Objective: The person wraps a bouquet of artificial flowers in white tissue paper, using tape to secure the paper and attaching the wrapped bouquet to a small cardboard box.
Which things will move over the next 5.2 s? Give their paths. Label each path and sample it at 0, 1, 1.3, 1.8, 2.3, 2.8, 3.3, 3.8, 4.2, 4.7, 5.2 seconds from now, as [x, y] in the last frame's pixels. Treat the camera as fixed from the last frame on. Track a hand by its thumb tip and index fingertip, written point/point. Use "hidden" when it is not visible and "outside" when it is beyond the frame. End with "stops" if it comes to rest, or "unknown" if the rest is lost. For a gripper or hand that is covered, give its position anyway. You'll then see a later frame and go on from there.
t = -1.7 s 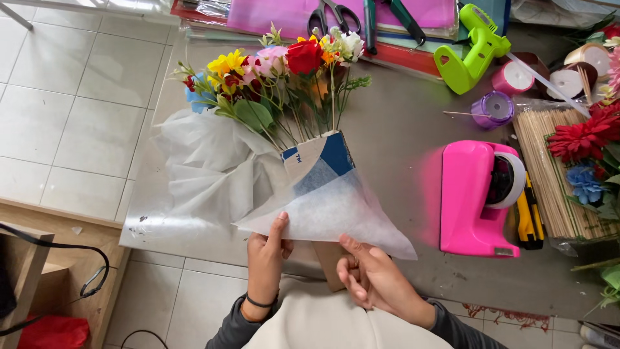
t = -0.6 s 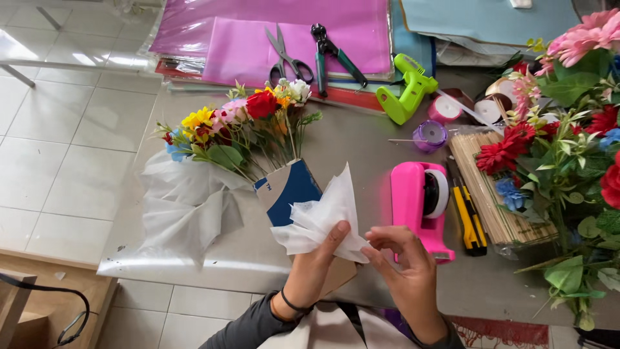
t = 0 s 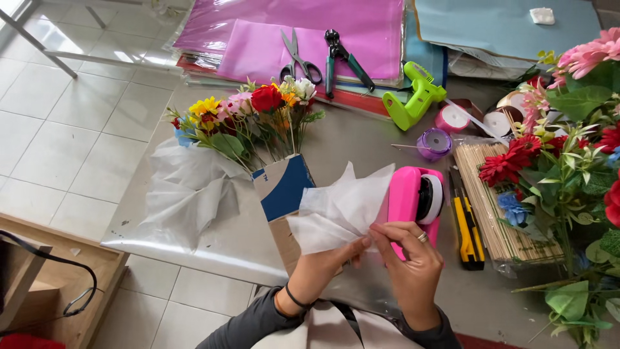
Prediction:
white tissue paper piece: [341, 211] [361, 205] [346, 207] [356, 232] [359, 280] [355, 281] [358, 306] [375, 311] [344, 265] [344, 270] [342, 276]
left hand: [367, 237]/[353, 263] [361, 226]/[353, 227] [369, 238]/[355, 230] [369, 239]/[381, 195] [386, 255]/[396, 262] [395, 268]/[393, 262] [397, 307]/[398, 289] [396, 302]/[403, 289] [362, 241]/[360, 238] [363, 243]/[359, 243] [361, 249]/[357, 254]
right hand: [373, 233]/[374, 229] [371, 235]/[373, 224] [367, 241]/[369, 238] [396, 251]/[391, 243] [400, 257]/[395, 250] [401, 264]/[390, 245] [407, 305]/[403, 289] [411, 292]/[408, 295] [432, 246]/[435, 245] [436, 237]/[437, 235] [423, 231]/[426, 237]

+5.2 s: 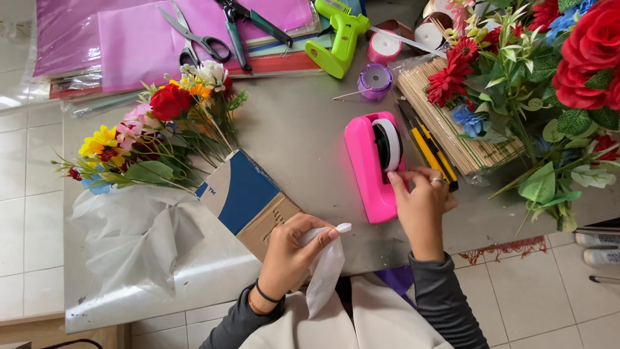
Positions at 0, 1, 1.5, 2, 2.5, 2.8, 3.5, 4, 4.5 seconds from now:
white tissue paper piece: [326, 264] [352, 239] [357, 252] [348, 267] [323, 278] [355, 268] [354, 272] [336, 288] [372, 242]
left hand: [336, 230]/[334, 234] [351, 214]/[352, 215] [365, 224]/[361, 224] [363, 223]/[358, 232] [366, 244]/[363, 251] [371, 231]/[364, 224] [384, 254]/[378, 225] [369, 253]/[367, 260] [374, 247]/[364, 248]
right hand: [391, 178]/[396, 181] [382, 240]/[384, 250] [372, 219]/[378, 225] [374, 226]/[372, 220] [374, 245]/[375, 242] [375, 228]/[377, 229] [382, 232]/[378, 227] [384, 246]/[383, 249] [379, 237]/[386, 238]

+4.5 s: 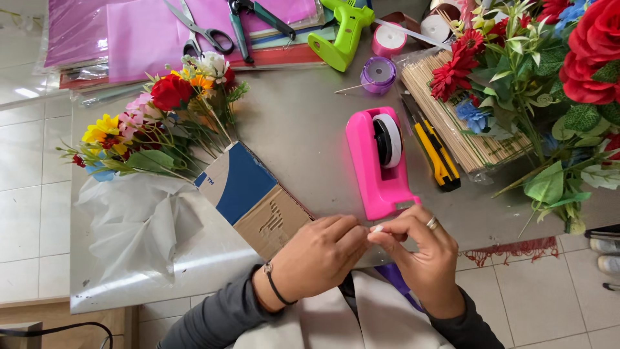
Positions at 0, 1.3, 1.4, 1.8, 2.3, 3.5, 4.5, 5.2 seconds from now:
white tissue paper piece: [366, 238] [320, 299] [292, 314] [159, 300] [136, 278] [187, 142] [204, 137] [198, 137]
left hand: [368, 242]/[358, 243] [329, 263]/[353, 266] [308, 278]/[328, 280] [163, 258]/[161, 265] [101, 273]/[99, 288] [192, 185]/[189, 176] [218, 172]/[216, 158] [218, 162]/[217, 164]
right hand: [373, 232]/[381, 234] [336, 258]/[345, 254] [305, 261]/[317, 257] [177, 263]/[165, 242] [152, 251]/[142, 251] [192, 155]/[203, 137] [220, 138]/[233, 127] [221, 126]/[227, 107]

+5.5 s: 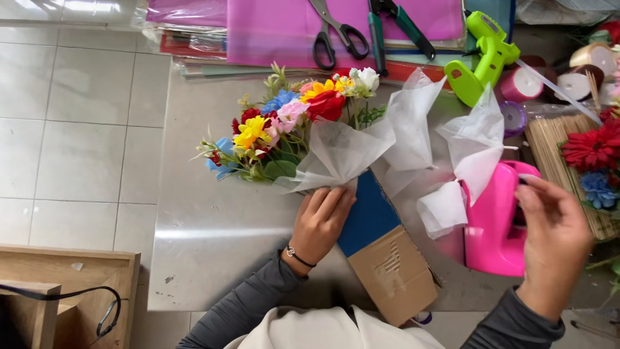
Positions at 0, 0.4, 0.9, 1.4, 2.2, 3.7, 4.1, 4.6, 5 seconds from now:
white tissue paper piece: [337, 155] [346, 156] [347, 156] [343, 153] [325, 157] [314, 160] stops
white tissue paper piece: [407, 141] [407, 141] [407, 141] [407, 141] [407, 141] [355, 149] stops
left hand: [355, 199]/[350, 191] [354, 194]/[358, 185] [354, 194]/[359, 185] [346, 191]/[350, 168] [340, 208]/[344, 189] [372, 245]/[381, 222] [374, 204]/[373, 175] [374, 206]/[374, 177] [372, 206]/[369, 174]
right hand: [522, 188]/[528, 181] [542, 256]/[528, 253] [552, 303]/[546, 302] [449, 259]/[442, 255] [343, 184]/[347, 183] [365, 178]/[374, 177] [372, 177]/[374, 181] [390, 156]/[387, 126] [550, 245]/[549, 241]

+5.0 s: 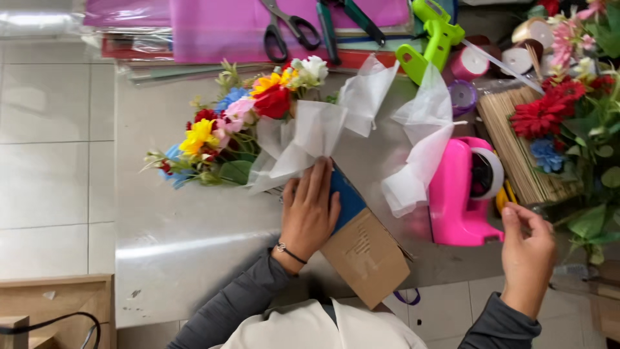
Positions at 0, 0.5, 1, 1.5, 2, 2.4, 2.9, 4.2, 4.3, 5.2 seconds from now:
white tissue paper piece: [310, 136] [316, 136] [317, 138] [312, 139] [309, 139] [315, 137] [315, 135] [328, 130] stops
white tissue paper piece: [366, 94] [366, 94] [366, 94] [366, 94] [366, 94] [366, 94] [369, 89] [266, 185] [266, 176] [265, 179]
left hand: [337, 192]/[330, 161] [338, 195]/[335, 164] [342, 193]/[340, 164] [340, 194]/[335, 164] [332, 195]/[336, 170] [332, 195]/[336, 163] [346, 174]/[336, 157] [293, 233]/[291, 205] [288, 230]/[286, 199] [295, 229]/[291, 199]
right hand: [506, 210]/[505, 206] [500, 222]/[497, 228] [452, 262]/[453, 272] [335, 163]/[338, 159] [330, 158]/[333, 154] [339, 156]/[343, 131] [375, 128]/[381, 119] [293, 200]/[295, 200] [294, 202]/[296, 200] [299, 200]/[301, 194]

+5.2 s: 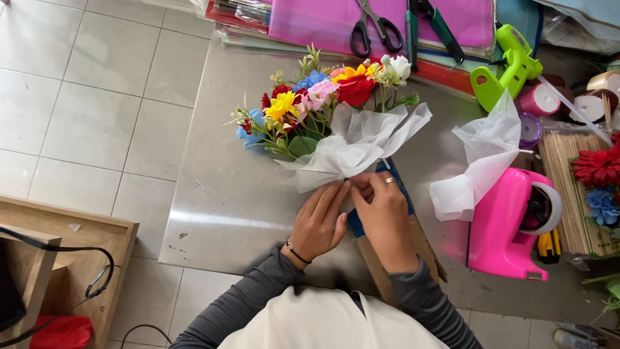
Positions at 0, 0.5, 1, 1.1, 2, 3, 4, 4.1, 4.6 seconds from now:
white tissue paper piece: [329, 160] [327, 155] [330, 154] [331, 153] [338, 149] [324, 151] stops
left hand: [347, 213]/[350, 184] [348, 213]/[349, 188] [339, 195]/[350, 184] [337, 193]/[352, 183] [347, 187]/[351, 173] [341, 189]/[340, 176] [338, 190]/[326, 193] [337, 183]/[337, 196] [335, 183]/[337, 197]
right hand: [353, 188]/[356, 183] [352, 169]/[335, 163] [493, 181]/[484, 166] [553, 216]/[550, 202] [553, 313]/[550, 317] [457, 304]/[461, 317] [346, 182]/[348, 181] [345, 181]/[349, 181] [350, 176]/[380, 170]

